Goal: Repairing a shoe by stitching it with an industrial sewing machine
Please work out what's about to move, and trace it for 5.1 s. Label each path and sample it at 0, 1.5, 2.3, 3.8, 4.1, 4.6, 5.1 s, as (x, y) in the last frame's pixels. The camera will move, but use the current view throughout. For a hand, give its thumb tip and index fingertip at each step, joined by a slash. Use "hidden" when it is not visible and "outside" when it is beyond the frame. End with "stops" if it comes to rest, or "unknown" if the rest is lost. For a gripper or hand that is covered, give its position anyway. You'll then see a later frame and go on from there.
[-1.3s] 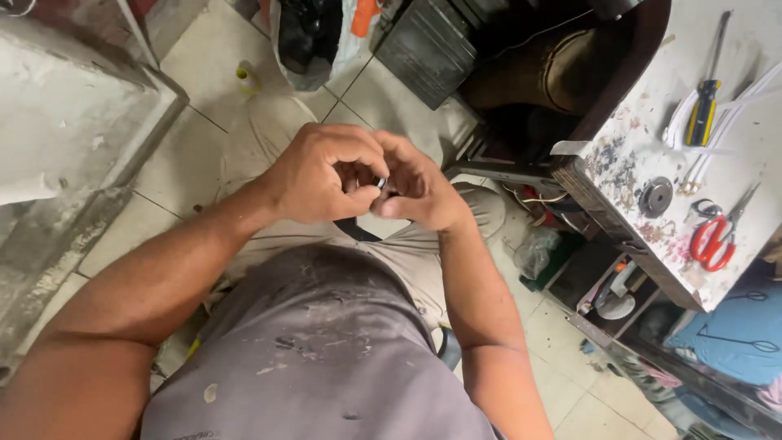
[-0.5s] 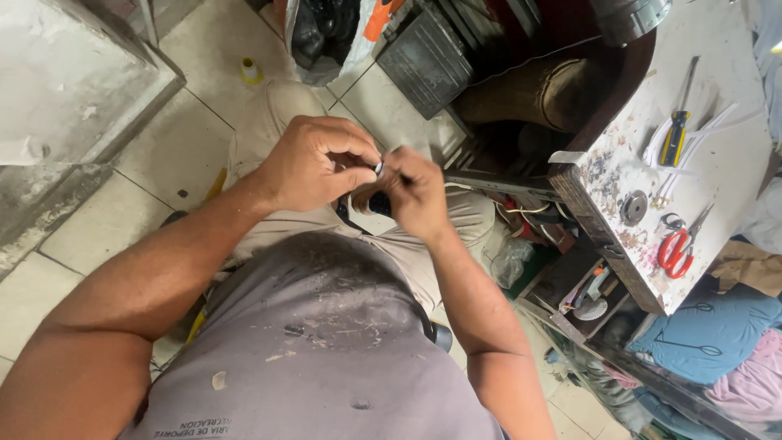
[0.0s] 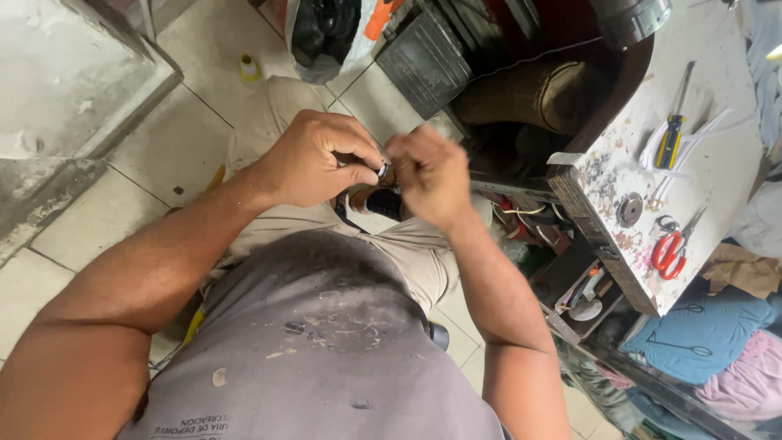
small metal bobbin: (382, 170) (386, 177) (391, 179) (389, 168) (390, 176) (396, 178) (401, 182)
white sewing thread: (513, 65) (526, 64) (522, 65) (551, 53) (554, 59) (540, 65) (543, 61)
left hand: (384, 178)/(384, 165) (382, 183)/(385, 171) (388, 186)/(392, 175) (386, 176)/(390, 166) (384, 178)/(394, 170) (389, 181)/(397, 173) (399, 187)/(402, 176)
right hand: (390, 158)/(387, 163) (393, 177)/(387, 186) (408, 180)/(400, 190) (388, 186)/(383, 196) (385, 196)/(383, 202) (395, 192)/(394, 203) (402, 189)/(400, 194)

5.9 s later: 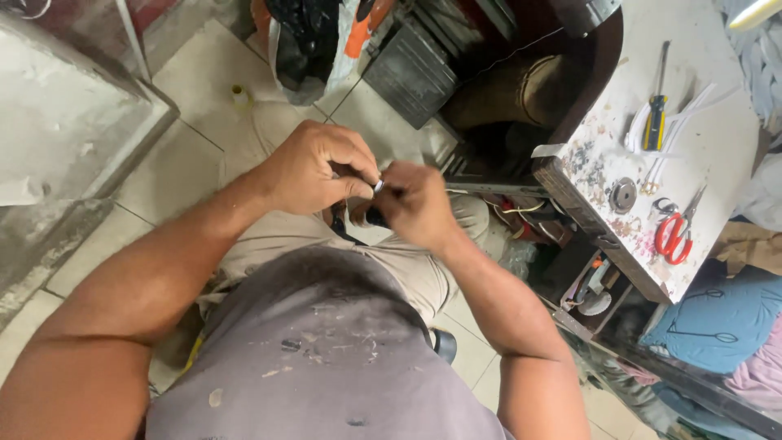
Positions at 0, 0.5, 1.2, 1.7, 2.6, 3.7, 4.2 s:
white sewing thread: (501, 60) (488, 75) (501, 63) (510, 53) hidden hidden hidden
right hand: (376, 185)/(369, 191) (382, 187)/(375, 192) (372, 200)/(366, 209) (374, 201)/(368, 211) (381, 172)/(380, 185) (382, 179)/(374, 186) (384, 182)/(378, 193)

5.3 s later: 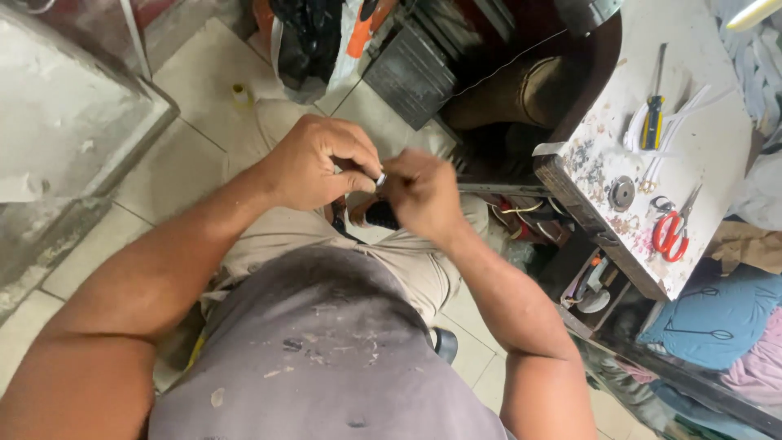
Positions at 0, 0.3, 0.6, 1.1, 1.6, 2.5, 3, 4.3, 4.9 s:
small metal bobbin: (380, 180) (380, 176) (380, 171) (386, 177) (388, 179) (383, 174) (381, 169) (410, 198) (420, 164)
white sewing thread: (489, 76) (498, 70) (495, 53) (488, 69) (481, 84) (482, 101) (480, 100) (519, 107) (475, 107)
left hand: (379, 184)/(380, 174) (379, 181)/(379, 173) (378, 176)/(380, 168) (382, 181)/(383, 173) (386, 183)/(383, 175) (381, 176)/(380, 169) (377, 179)/(376, 169) (407, 201)/(414, 195) (420, 166)/(421, 157)
right hand: (381, 174)/(373, 185) (378, 183)/(369, 188) (376, 189)/(375, 197) (385, 186)/(379, 195) (390, 176)/(384, 183) (385, 169)/(381, 177) (385, 180)/(381, 190) (638, 15)/(623, 23) (538, 64)/(534, 69)

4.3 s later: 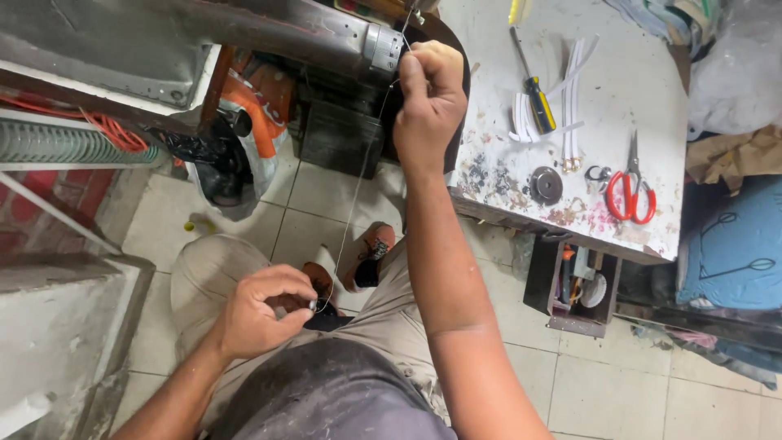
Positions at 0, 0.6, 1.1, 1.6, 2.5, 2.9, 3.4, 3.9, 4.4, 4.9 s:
small metal bobbin: (313, 304) (339, 244) (304, 286) (283, 314) (277, 317) (285, 331) (278, 330) (285, 319) (279, 332) (276, 339)
white sewing thread: (359, 183) (359, 174) (364, 136) (406, 40) (381, 105) (408, 15) (388, 106) (368, 116) (409, 174) (376, 123)
left hand: (311, 308)/(315, 300) (339, 247)/(338, 237) (306, 291)/(307, 283) (281, 319)/(285, 313) (275, 323)/(279, 319) (282, 337)/(286, 331) (276, 335)/(279, 328) (283, 325)/(288, 321) (277, 336)/(281, 330) (273, 346)/(279, 341)
right hand: (411, 58)/(402, 71) (391, 113)/(390, 118) (335, 229)/(336, 222) (411, 56)/(404, 65) (322, 207)/(324, 209) (398, 43)/(398, 37) (401, 118)/(392, 125) (366, 137)/(362, 141) (543, 275)/(534, 275) (364, 164)/(396, 131)

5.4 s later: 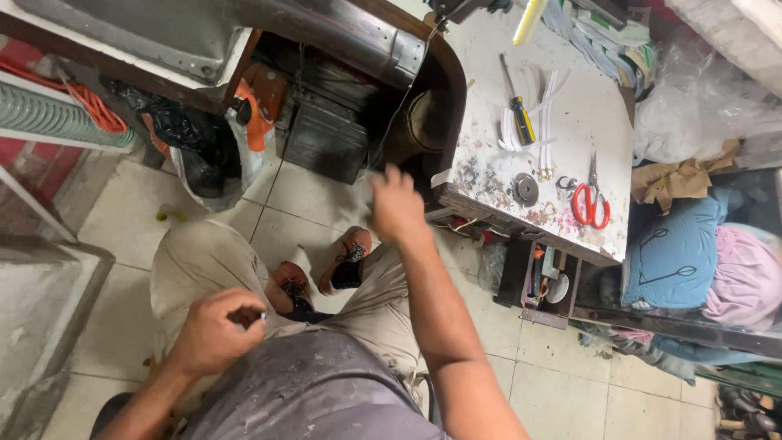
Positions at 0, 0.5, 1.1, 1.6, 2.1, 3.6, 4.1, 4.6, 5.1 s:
small metal bobbin: (263, 317) (244, 247) (303, 287) (287, 281) (287, 285) (287, 289) (284, 291) (286, 288) (289, 286)
white sewing thread: (386, 132) (283, 243) (347, 178) (340, 173) (340, 177) (336, 176) (331, 177) (332, 171) (338, 169)
left hand: (263, 317)/(265, 310) (245, 251)/(242, 239) (299, 291)/(303, 277) (285, 286)/(287, 270) (291, 288)/(288, 281) (290, 297)/(286, 288) (287, 298)/(283, 287) (289, 294)/(287, 284) (293, 295)/(291, 286)
right hand: (378, 204)/(373, 169) (346, 284)/(337, 232) (308, 310)/(316, 244) (296, 304)/(291, 303) (298, 284)/(294, 289) (284, 280)/(287, 292) (284, 295)/(282, 308) (294, 302)/(289, 314) (294, 302)/(288, 315)

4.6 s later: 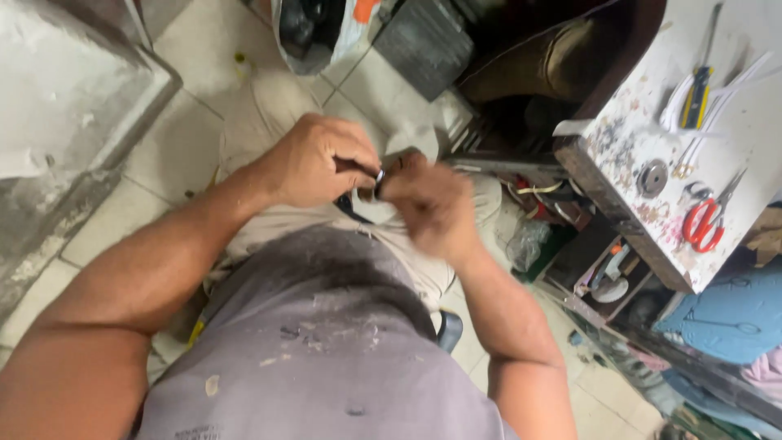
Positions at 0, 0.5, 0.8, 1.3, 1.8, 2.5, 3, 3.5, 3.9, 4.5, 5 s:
white sewing thread: (489, 62) (501, 60) (494, 59) (495, 62) (504, 82) (501, 36) (496, 54) (503, 40) (484, 73) (489, 56) (501, 68)
right hand: (385, 194)/(377, 204) (387, 194)/(378, 205) (396, 185)/(381, 191) (381, 198)/(375, 205) (381, 196)/(376, 203) (387, 195)/(379, 201) (393, 193)/(379, 206) (382, 201)/(380, 210) (401, 186)/(392, 195) (389, 181)/(380, 186) (394, 185)/(382, 189)

